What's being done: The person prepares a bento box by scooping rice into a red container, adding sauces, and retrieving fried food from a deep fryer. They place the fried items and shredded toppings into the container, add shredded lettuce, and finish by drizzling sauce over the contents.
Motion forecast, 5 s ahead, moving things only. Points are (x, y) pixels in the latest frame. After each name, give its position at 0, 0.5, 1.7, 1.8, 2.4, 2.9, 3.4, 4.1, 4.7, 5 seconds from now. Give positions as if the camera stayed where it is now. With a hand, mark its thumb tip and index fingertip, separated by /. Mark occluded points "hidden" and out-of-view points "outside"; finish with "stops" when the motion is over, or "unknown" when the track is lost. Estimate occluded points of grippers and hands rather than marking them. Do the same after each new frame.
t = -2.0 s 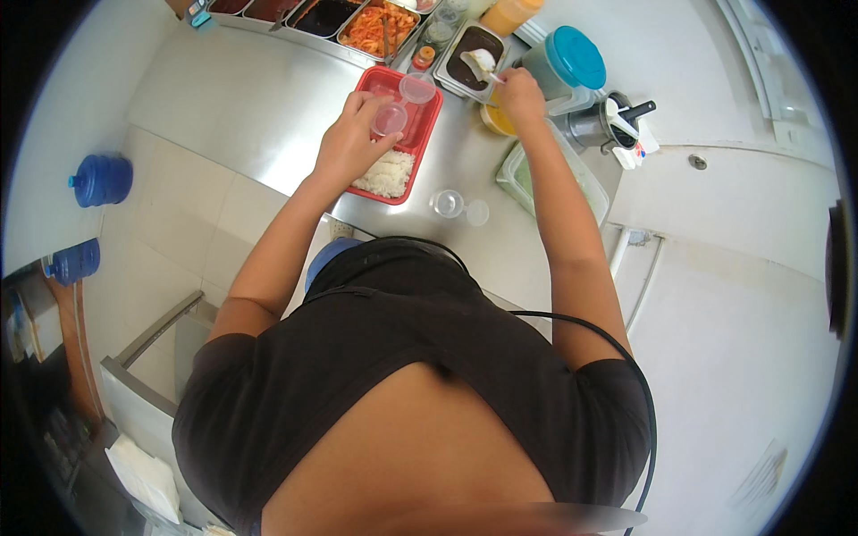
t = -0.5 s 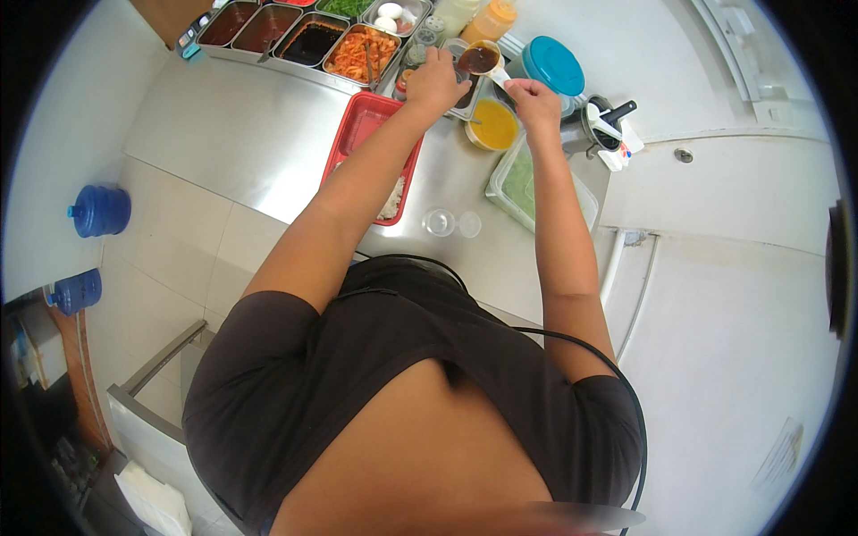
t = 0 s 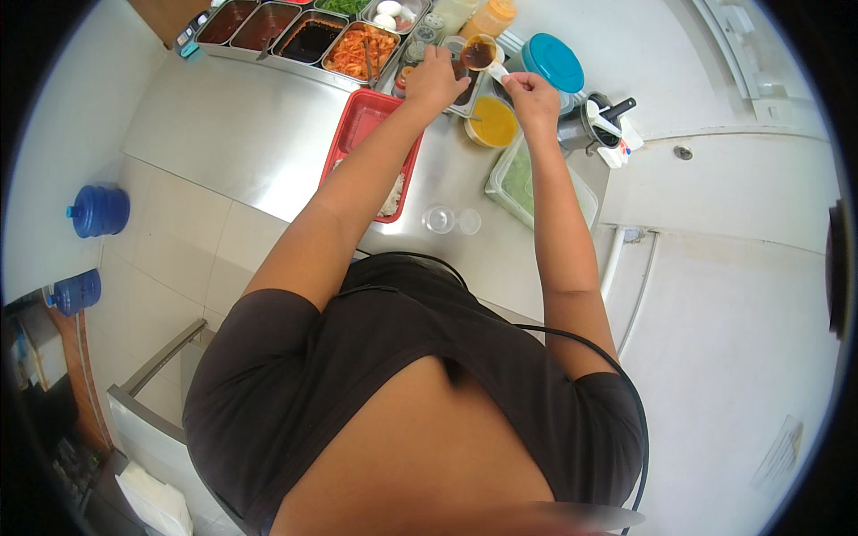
clear sauce cup with hinged lid (dark sauce): (456, 70) (459, 69) (456, 165) (456, 170) (449, 168) stops
white plastic measuring scoop: (484, 58) (483, 57) (463, 83) stops
orange sauce squeeze bottle: (489, 19) (489, 19) (489, 19) (488, 21) (597, 54) (507, 273) (482, 284) (487, 286) (485, 281) (479, 270)
left hand: (467, 82)/(443, 59) (469, 80)/(446, 57) (459, 179)/(454, 152) (457, 182)/(453, 157) (453, 230)/(461, 195) (452, 232)/(454, 206) (419, 196)/(428, 184) (421, 215)/(432, 202) (417, 208)/(428, 201) (416, 198)/(429, 191)
right hand: (504, 78)/(511, 80) (502, 79)/(511, 80) (480, 46)/(505, 34) (473, 28)/(507, 16) (581, 43)/(626, 40) (500, 283)/(514, 243) (464, 281)/(475, 248) (467, 283)/(477, 255) (465, 279)/(476, 249) (467, 272)/(479, 234)

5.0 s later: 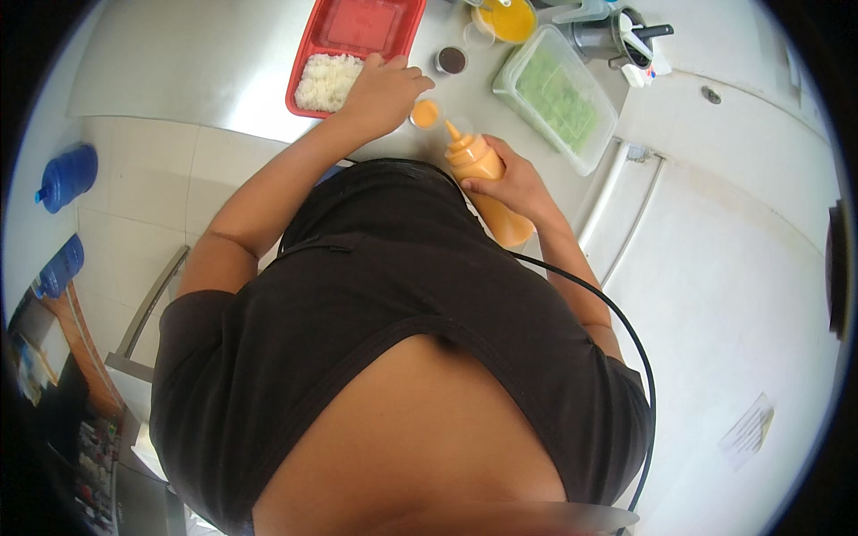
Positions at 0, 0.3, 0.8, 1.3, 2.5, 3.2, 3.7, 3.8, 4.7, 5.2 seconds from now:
orange sauce squeeze bottle: (489, 188) (560, 73) outside hidden hidden hidden hidden hidden hidden outside
left hand: (410, 95)/(425, 87) (399, 95)/(413, 81) (454, 144)/(480, 106) (420, 119)/(434, 88) (420, 123)/(433, 101) (417, 121)/(441, 101) (416, 124)/(437, 104) (417, 120)/(438, 104) (407, 77)/(434, 64) (422, 85)/(438, 64)
right hand: (470, 182)/(484, 138) (549, 74)/(588, 37) outside (488, 27)/(483, 13) (432, 115)/(444, 117) (472, 45)/(479, 45) (466, 60)/(470, 60) (465, 63)/(470, 62) (455, 93)/(446, 65) outside

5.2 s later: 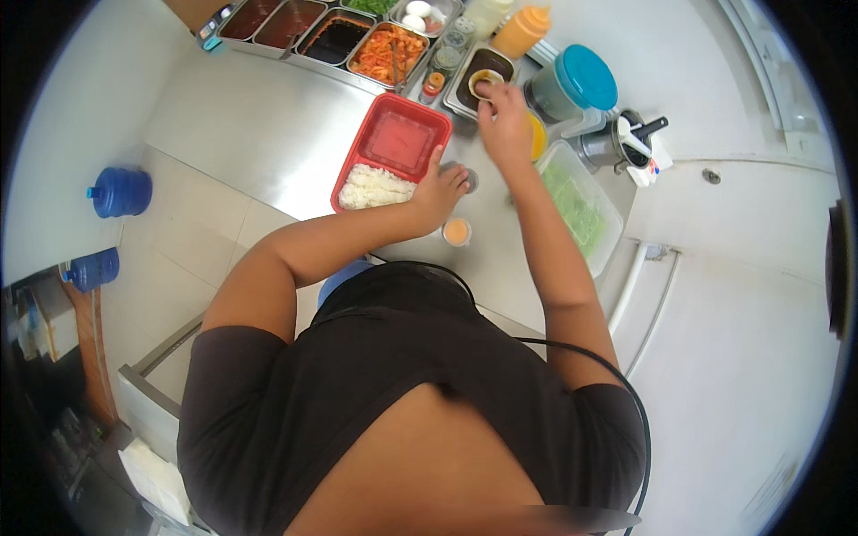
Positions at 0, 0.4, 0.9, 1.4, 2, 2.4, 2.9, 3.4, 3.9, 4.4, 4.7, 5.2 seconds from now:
red bento tray with rice: (390, 157) (390, 157) (390, 157) (390, 157) (383, 182) (380, 182) (377, 180) (372, 175) (371, 176) (383, 189) stops
clear shaker of black seasoning: (456, 38) (458, 50) (461, 75) (467, 195) (436, 244) (436, 231) (442, 232) (493, 51) (472, 44) hidden hidden hidden
left hand: (450, 199)/(465, 180) (464, 200)/(477, 180) (432, 108)/(428, 59) (395, 165)/(392, 130) (381, 230)/(385, 226) (383, 229)/(389, 226) (383, 231)/(384, 229) (382, 227)/(385, 225) (381, 230)/(385, 228) (361, 230)/(361, 230) (419, 317)/(418, 311) (503, 411)/(502, 405)
right hand: (483, 106)/(482, 88) (439, 38)/(465, 46) (483, 68)/(501, 41) (460, 210)/(494, 179) (436, 258)/(452, 225) (431, 253)/(442, 219) (445, 251)/(457, 216) (492, 60)/(526, 39) (468, 53)/(490, 35) (486, 107)/(505, 84) (568, 400)/(573, 393) (532, 472)/(533, 474)

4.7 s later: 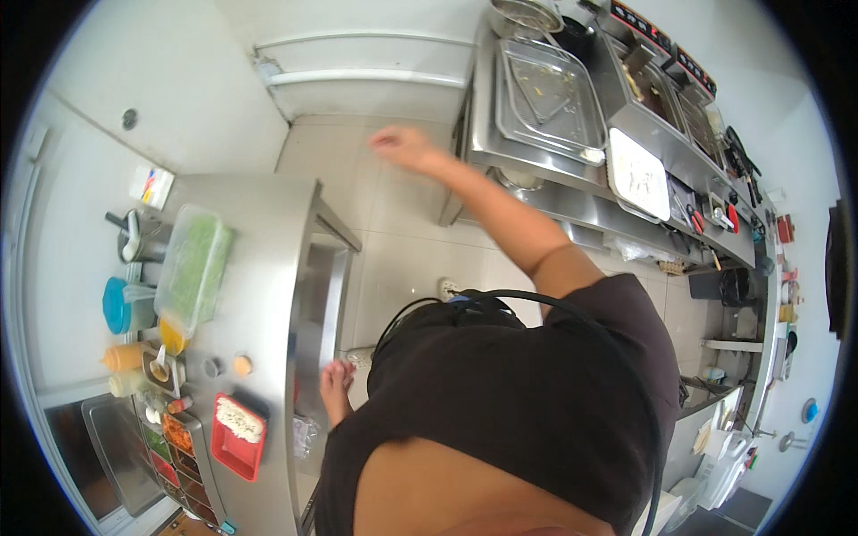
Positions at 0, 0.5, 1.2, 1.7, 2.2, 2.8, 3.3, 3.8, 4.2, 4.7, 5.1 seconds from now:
metal tongs: (542, 96) (548, 96) (567, 86) (646, 89) (651, 84) (627, 51) (641, 43) (637, 59) (648, 39) (628, 49) (647, 85)
left hand: (337, 364)/(339, 360) (417, 234)/(416, 232) (449, 101)/(449, 103) (461, 100)/(459, 101) (444, 117)/(442, 119) (449, 111)/(446, 113) (436, 118)/(434, 118) (434, 118)/(431, 119) (442, 117)/(438, 119) stops
right hand: (376, 154)/(370, 147) (541, 121)/(546, 116) (565, 125)/(574, 132) (650, 131)/(659, 125) (656, 95)/(662, 102) (638, 74)/(640, 70) (650, 60)/(653, 65) (642, 67)/(644, 72) (655, 57)/(655, 62) (637, 71)/(640, 76) (651, 96)/(653, 104)

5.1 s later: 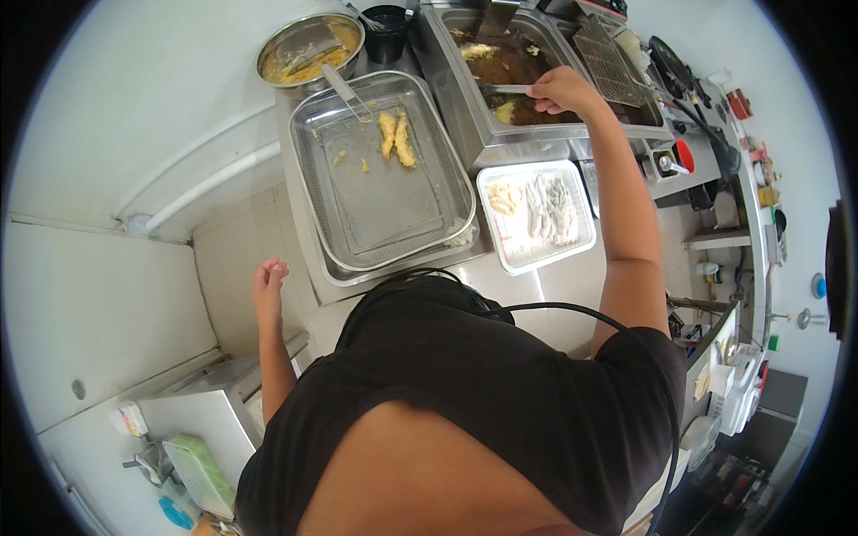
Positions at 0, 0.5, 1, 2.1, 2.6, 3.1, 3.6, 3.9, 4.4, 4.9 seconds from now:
metal tongs: (512, 90) (530, 54) (461, 61) (504, 38) (469, 45) (459, 69) (557, 79) (551, 73) (469, 81) (443, 107)
left hand: (277, 267)/(276, 261) (277, 267)/(277, 260) (275, 268)/(274, 262) (269, 285)/(269, 280) (273, 277)/(273, 271) (270, 281)/(270, 274) (274, 276)/(274, 270) (272, 279)/(272, 273) (280, 277)/(279, 270) (320, 208)/(313, 185)
right hand: (527, 88)/(536, 93) (562, 61)/(564, 62) (502, 70)/(502, 66) (523, 49)/(520, 33) (510, 56)/(512, 42) (493, 74)/(495, 50) (579, 91)/(574, 68) (579, 83)/(577, 66) (508, 79)/(505, 70) (469, 108)/(460, 85)

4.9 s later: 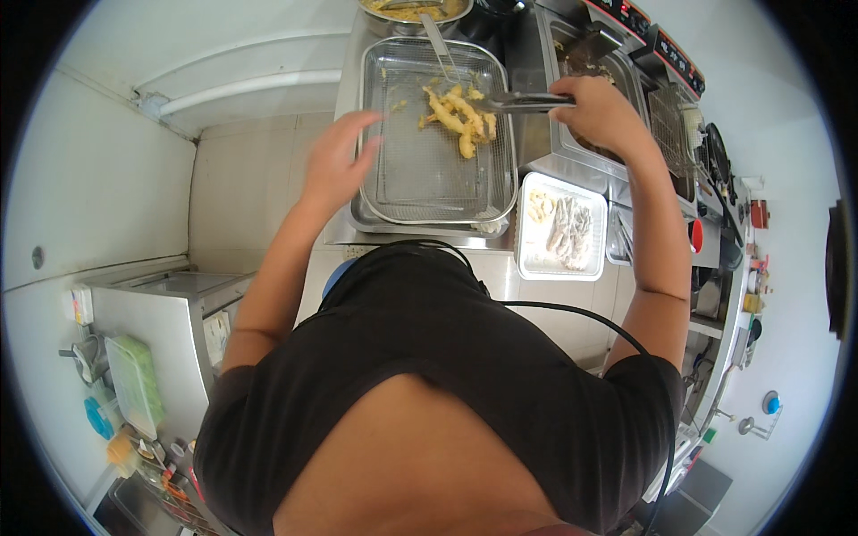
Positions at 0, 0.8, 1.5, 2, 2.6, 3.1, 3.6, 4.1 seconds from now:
metal tongs: (527, 102) (461, 153) (443, 128) (422, 123) (358, 64) (367, 55) stops
round mesh skimmer: (428, 23) (428, 23) (428, 23) (428, 23) outside (643, 83) (614, 130) (613, 87)
left hand: (379, 142)/(380, 118) (458, 172)/(459, 140) (443, 135)/(456, 109) (412, 131)/(431, 113) (367, 68)/(357, 62) (356, 47)/(349, 47) (274, 90)/(278, 85) (226, 242)/(227, 244)
right hand: (559, 113)/(557, 90) (486, 165)/(492, 147) (453, 145)/(471, 128) (449, 136)/(451, 117) (434, 23)/(429, 17) (703, 152)/(700, 147) (665, 147)/(660, 150) (645, 102)/(644, 102)

